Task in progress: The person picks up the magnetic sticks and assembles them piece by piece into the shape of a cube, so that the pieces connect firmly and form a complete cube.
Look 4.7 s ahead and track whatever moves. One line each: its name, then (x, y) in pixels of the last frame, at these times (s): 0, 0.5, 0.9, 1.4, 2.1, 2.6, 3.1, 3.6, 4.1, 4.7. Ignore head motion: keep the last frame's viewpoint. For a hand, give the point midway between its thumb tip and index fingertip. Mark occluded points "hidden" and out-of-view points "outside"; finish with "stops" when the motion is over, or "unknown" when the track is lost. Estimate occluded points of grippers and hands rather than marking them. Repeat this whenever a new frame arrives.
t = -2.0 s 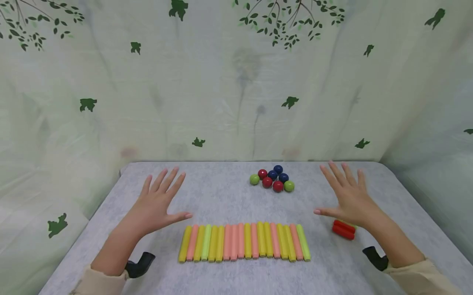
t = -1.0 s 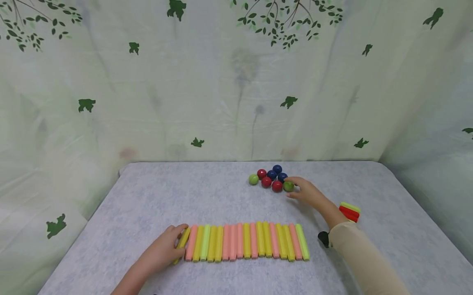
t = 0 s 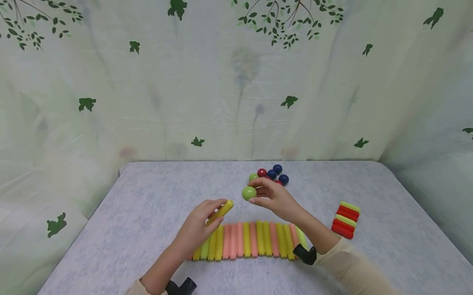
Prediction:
long yellow magnetic stick: (220, 213) (226, 212) (223, 208) (222, 208) (227, 211) (228, 221) (223, 222) (216, 218) stops
green magnetic ball: (249, 193) (241, 196) (228, 189) (225, 188) (230, 191) (230, 197) (221, 197) (211, 193) stops
long light green magnetic stick: (302, 238) (302, 238) (302, 238) (303, 230) (261, 195) (256, 197) (247, 193) (236, 186) (237, 187) (238, 190)
red magnetic ball: (278, 183) (278, 183) (278, 183) (278, 183) hidden hidden hidden (276, 188) (269, 177) (263, 185)
left hand: (218, 210) (224, 209) (217, 200) (217, 199) (221, 202) (227, 199) (228, 194) (217, 188) (218, 190) (220, 192)
right hand: (243, 193) (249, 196) (285, 216) (294, 231) (256, 196) (251, 199) (258, 185) (267, 187) (261, 178) (265, 187)

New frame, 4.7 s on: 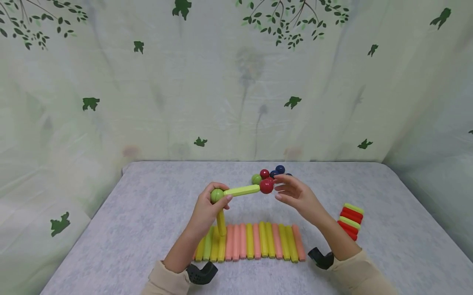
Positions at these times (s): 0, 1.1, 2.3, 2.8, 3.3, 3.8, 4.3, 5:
long yellow magnetic stick: (221, 220) (220, 219) (240, 216) (241, 207) (244, 205) (242, 204) (241, 199) (241, 198)
green magnetic ball: (217, 196) (215, 195) (219, 199) (224, 204) stops
long light green magnetic stick: (242, 191) (240, 190) (238, 184) (234, 185) (232, 186) (227, 190) (225, 188) (224, 187)
red magnetic ball: (267, 186) (265, 184) (256, 168) (244, 167) (237, 168) (233, 168) (226, 165) (225, 164)
long pink magnetic stick: (299, 243) (302, 239) (275, 181) (264, 174) (257, 173) (253, 172) (247, 165) (245, 165)
green magnetic ball: (256, 179) (256, 179) (256, 179) (256, 179) (256, 179) (256, 179) (256, 179) (262, 170)
left hand: (223, 193) (221, 191) (224, 191) (223, 191) (225, 187) (234, 167) (227, 163) (227, 163)
right hand: (268, 188) (286, 231) (266, 182) (258, 173) (252, 172) (249, 170) (247, 178) (254, 169)

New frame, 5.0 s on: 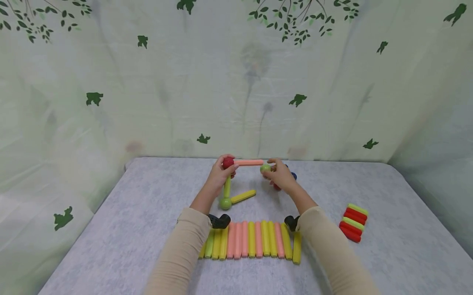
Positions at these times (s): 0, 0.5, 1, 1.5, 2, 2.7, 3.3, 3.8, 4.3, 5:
long yellow magnetic stick: (243, 197) (244, 195) (245, 195) (248, 199) (249, 200) (251, 200) (250, 203) (250, 204) stops
red magnetic ball: (228, 162) (227, 162) (224, 164) (228, 173) (231, 173) stops
long pink magnetic stick: (248, 163) (247, 162) (243, 166) (246, 173) (248, 177) stops
green magnetic ball: (265, 169) (267, 161) (262, 167) (264, 174) (265, 180) stops
red magnetic ball: (277, 187) (277, 187) (277, 187) (277, 187) (277, 187) (271, 196) (269, 203) (269, 203) (269, 203) (269, 209)
long yellow magnetic stick: (297, 247) (297, 247) (297, 247) (297, 247) (297, 247) (297, 247) (297, 247) (306, 251) (300, 213) (271, 190)
left hand: (230, 160) (224, 159) (217, 162) (220, 177) (234, 185) (240, 201) (239, 204) (229, 191) (225, 192) (225, 194)
right hand: (257, 167) (261, 159) (258, 166) (260, 174) (263, 181) (261, 194) (280, 201) (295, 238) (287, 200) (264, 180)

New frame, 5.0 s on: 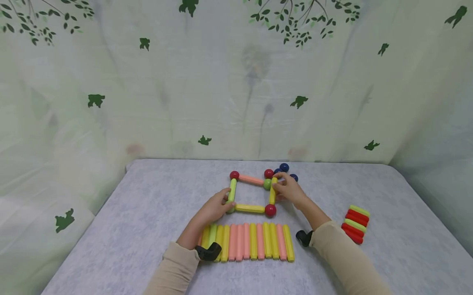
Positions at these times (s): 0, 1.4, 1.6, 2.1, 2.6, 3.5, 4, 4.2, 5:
long pink magnetic stick: hidden hidden hidden (197, 241) (197, 241) (192, 234) (206, 203) (213, 195) (249, 180)
short red magnetic stick: (353, 237) (353, 237) (353, 237) (353, 237) (353, 237) (343, 235) (306, 206) (289, 200) (268, 199)
left hand: (227, 195) (227, 197) (229, 198) (226, 196) (201, 212) (191, 223) (199, 195) (206, 188) (240, 172)
right hand: (266, 181) (262, 181) (263, 180) (272, 175) (318, 201) (330, 236) (295, 201) (279, 196) (258, 198)

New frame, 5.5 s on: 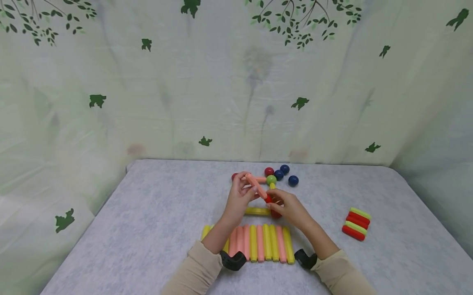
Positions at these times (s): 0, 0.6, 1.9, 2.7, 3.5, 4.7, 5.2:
long yellow magnetic stick: (206, 232) (206, 232) (206, 232) (206, 232) (206, 232) (203, 225) (232, 193)
blue magnetic ball: (293, 180) (293, 180) (293, 180) (293, 180) (293, 180) (293, 180) (283, 172)
left hand: (246, 179) (240, 180) (233, 186) (234, 192) (231, 193) (200, 213) (224, 187)
right hand: (258, 200) (259, 200) (248, 187) (245, 190) (273, 178) (282, 177) (274, 170)

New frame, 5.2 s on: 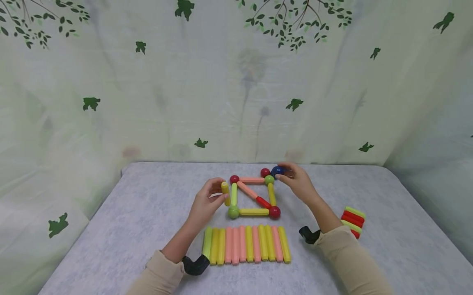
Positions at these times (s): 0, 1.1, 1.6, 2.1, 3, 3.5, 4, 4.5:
long yellow magnetic stick: (226, 193) (234, 200) stops
blue magnetic ball: (278, 172) (234, 182) (234, 182) (233, 183) (233, 183) (233, 184) (233, 185) (230, 185)
long yellow magnetic stick: (285, 245) (285, 245) (285, 245) (285, 245) (272, 194) (256, 184) (256, 185) (253, 183)
left hand: (220, 188) (229, 183) (231, 181) (230, 183) (230, 183) (230, 184) (240, 185) (236, 183)
right hand: (269, 170) (228, 182) (258, 195) (271, 232) (262, 194) (247, 186) (249, 185) (278, 166)

